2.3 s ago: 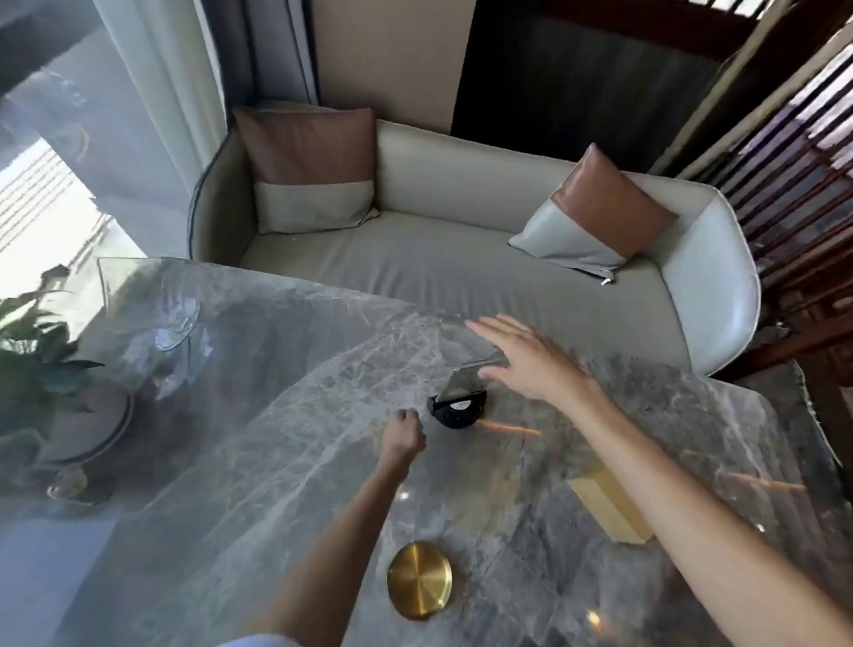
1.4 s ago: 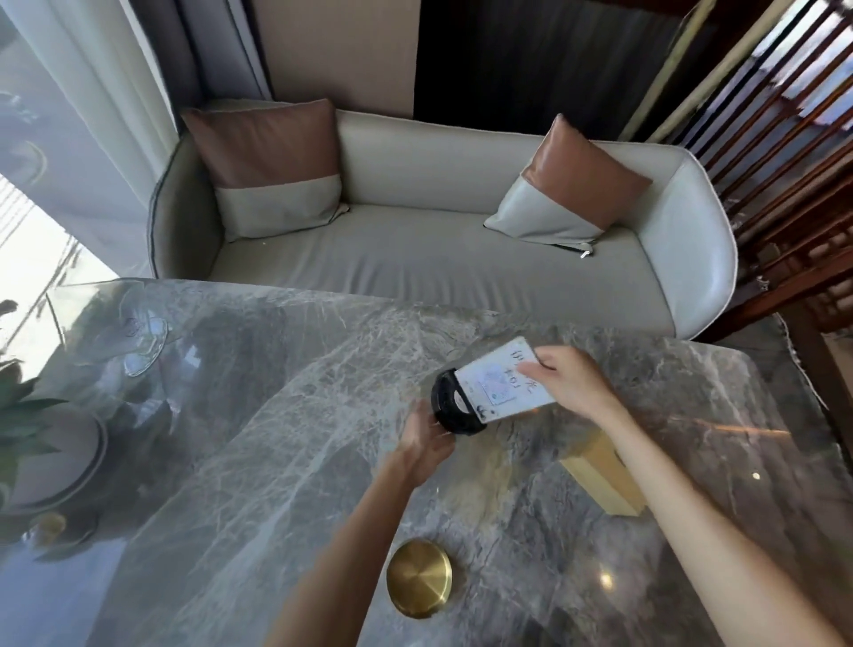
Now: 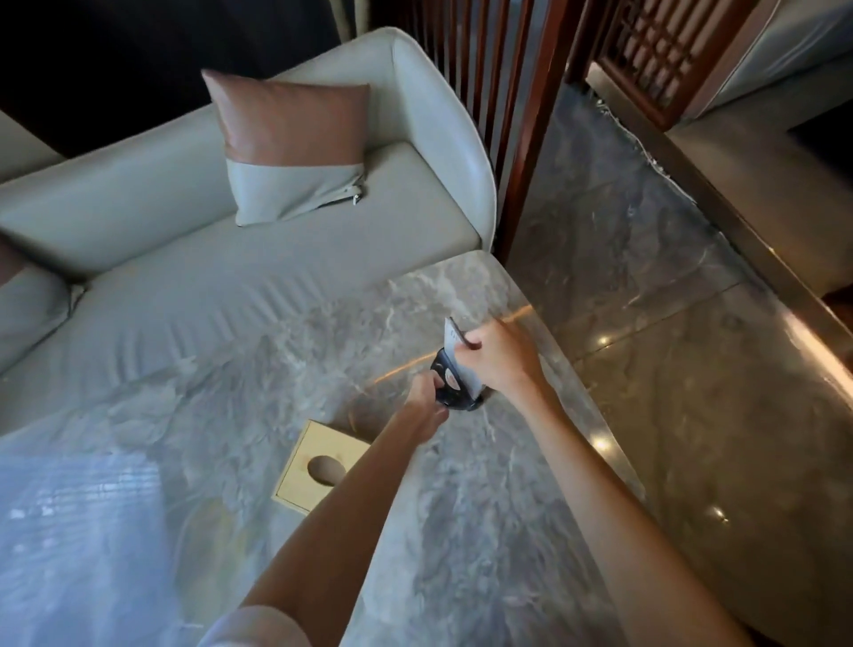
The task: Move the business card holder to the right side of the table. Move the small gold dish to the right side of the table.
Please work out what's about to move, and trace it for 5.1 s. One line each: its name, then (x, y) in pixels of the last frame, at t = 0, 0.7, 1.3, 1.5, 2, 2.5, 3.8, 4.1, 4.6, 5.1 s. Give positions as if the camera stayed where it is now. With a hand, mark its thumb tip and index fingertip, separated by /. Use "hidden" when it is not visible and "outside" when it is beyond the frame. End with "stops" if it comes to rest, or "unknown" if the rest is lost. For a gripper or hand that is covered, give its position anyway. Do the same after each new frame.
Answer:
small round gold dish: outside outside outside outside outside outside (525, 555) (533, 513) stops
left hand: (439, 387)/(436, 387) (289, 452)/(296, 425) outside outside outside outside (505, 597)/(501, 546) (518, 535)/(519, 511) (519, 538)/(502, 502) (321, 524)/(322, 485)
right hand: (465, 350)/(493, 358) (406, 406)/(436, 354) outside outside outside outside (557, 585)/(537, 566) (557, 535)/(546, 521) (565, 531)/(564, 494) (436, 486)/(430, 461)

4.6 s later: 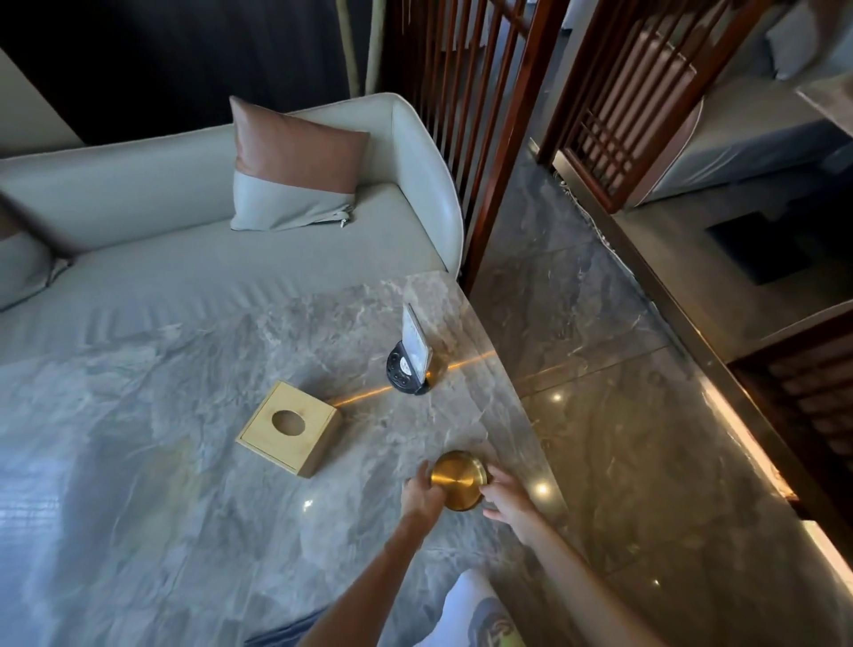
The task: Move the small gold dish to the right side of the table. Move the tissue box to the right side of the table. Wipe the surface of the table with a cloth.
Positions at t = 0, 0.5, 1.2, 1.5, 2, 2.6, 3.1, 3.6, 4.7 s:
yellow wooden tissue box: (289, 428) (289, 425) (303, 429) (320, 464) (469, 564) (499, 590) (505, 583) stops
dark blue cloth: (283, 632) (283, 632) (283, 632) (283, 632) (283, 632) (283, 632) (283, 632) (283, 632) outside
left hand: (444, 490)/(434, 466) (281, 450)/(285, 426) (248, 457)/(250, 439) (265, 505)/(265, 488) (429, 600)/(434, 549) (464, 627)/(470, 575) (405, 588)/(395, 552) outside outside
right hand: (482, 492)/(487, 468) (381, 437)/(378, 421) (290, 450)/(333, 410) (321, 485)/(350, 433) (495, 602)/(514, 551) (535, 634)/(551, 591) (596, 591)/(603, 561) (339, 606)/(343, 572) outside

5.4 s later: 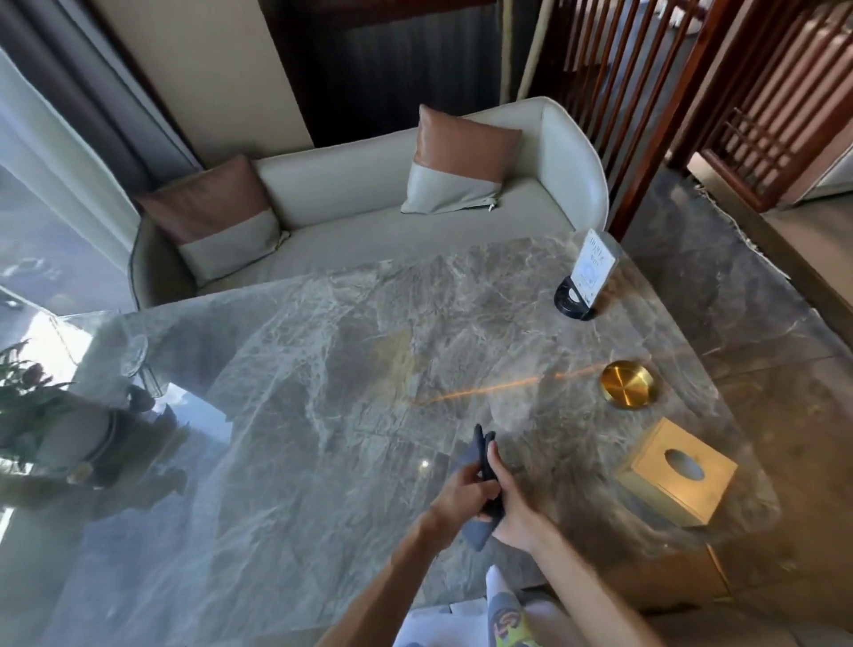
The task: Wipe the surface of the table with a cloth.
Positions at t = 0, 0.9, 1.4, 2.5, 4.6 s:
dark blue cloth: (482, 487) (383, 450) (432, 374) (423, 341) (414, 369)
left hand: (495, 493)/(502, 479) (281, 409)/(279, 398) (272, 386)/(265, 367) stops
right hand: (483, 447)/(466, 479) (380, 429)/(370, 428) (419, 366)/(410, 354) (408, 338)/(412, 342) (387, 373)/(392, 361)

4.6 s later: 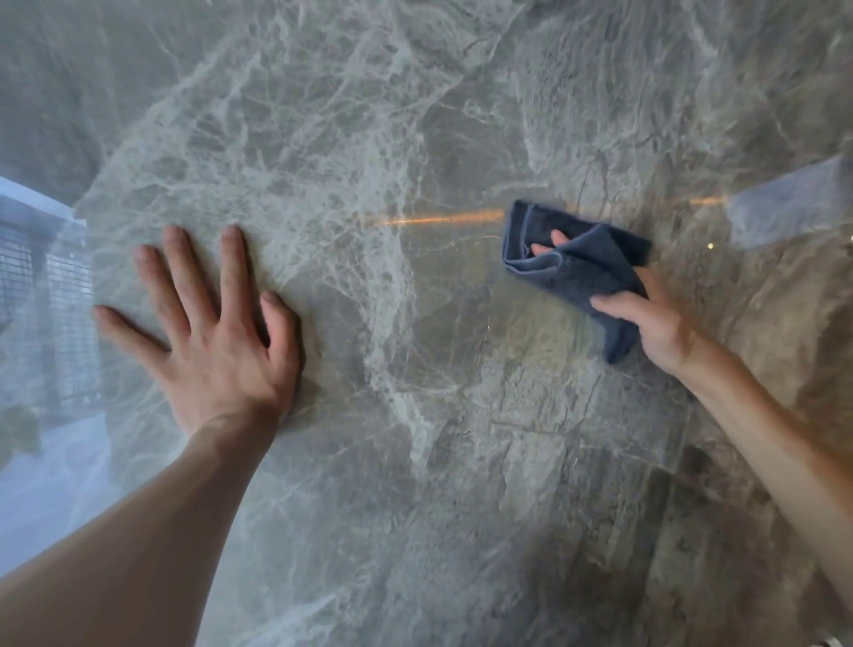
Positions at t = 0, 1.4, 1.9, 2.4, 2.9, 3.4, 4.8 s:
dark blue cloth: (576, 269) hidden (503, 239) (450, 232) (455, 149) (466, 162) (578, 166)

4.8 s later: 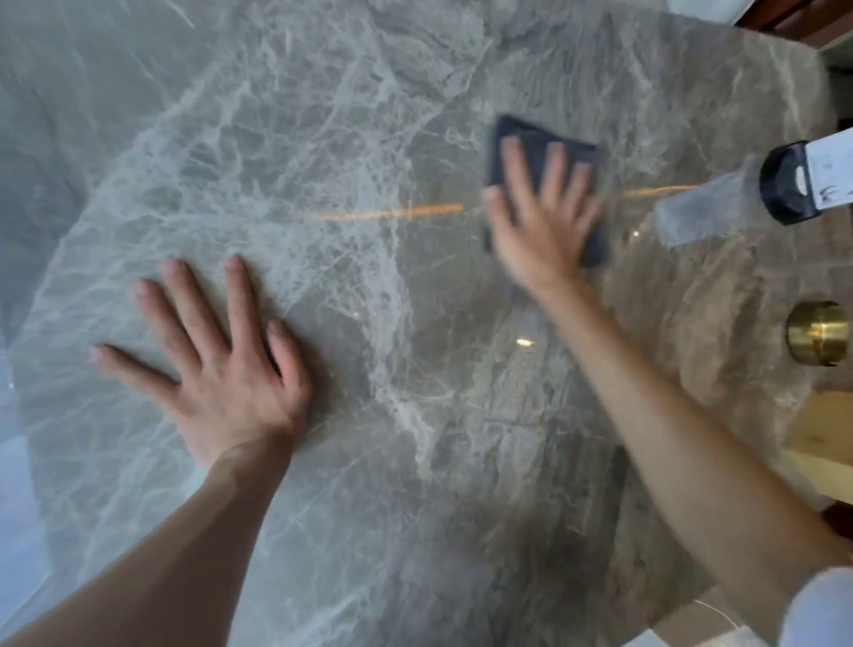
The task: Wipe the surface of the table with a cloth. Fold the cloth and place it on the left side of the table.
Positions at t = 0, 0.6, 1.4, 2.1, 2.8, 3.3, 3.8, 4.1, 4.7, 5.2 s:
dark blue cloth: (546, 191) (404, 215) (571, 252) (652, 237) (480, 608) outside hidden hidden outside outside
left hand: (268, 333)/(230, 273) (268, 331)/(228, 272) (269, 328)/(229, 271) (238, 341)/(157, 281) outside outside unknown
right hand: (492, 189)/(519, 142) (376, 267)/(355, 210) (565, 291)/(535, 257) (625, 250)/(633, 204) outside outside unknown

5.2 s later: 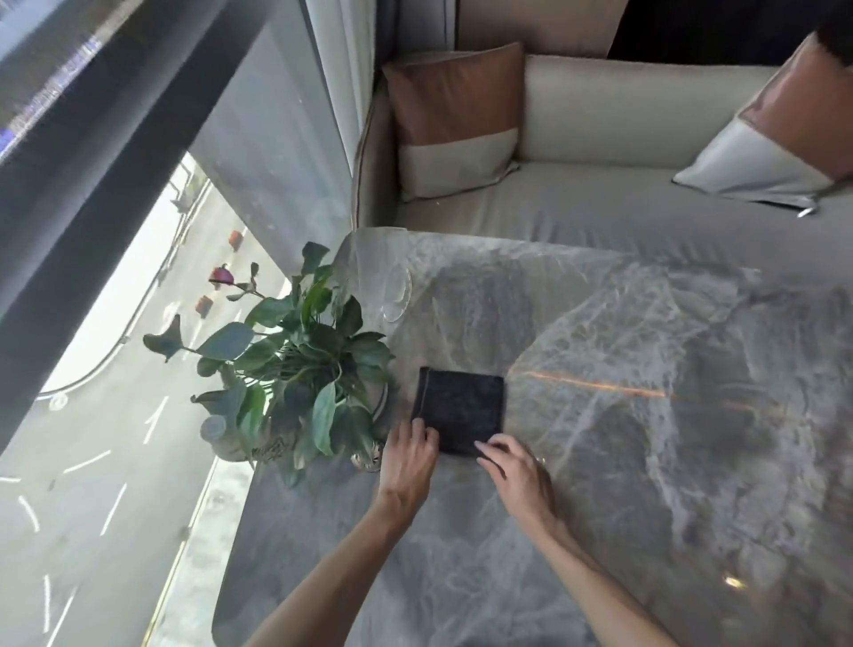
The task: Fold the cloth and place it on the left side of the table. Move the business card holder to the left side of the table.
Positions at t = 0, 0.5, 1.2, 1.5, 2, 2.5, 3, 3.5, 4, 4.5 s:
left hand: (409, 471)/(419, 439) (447, 443)/(456, 384) (510, 510)/(491, 465) outside/(693, 584) outside outside outside outside outside outside
right hand: (482, 466)/(478, 448) (472, 459)/(478, 396) (623, 524)/(633, 445) outside outside outside outside outside outside outside

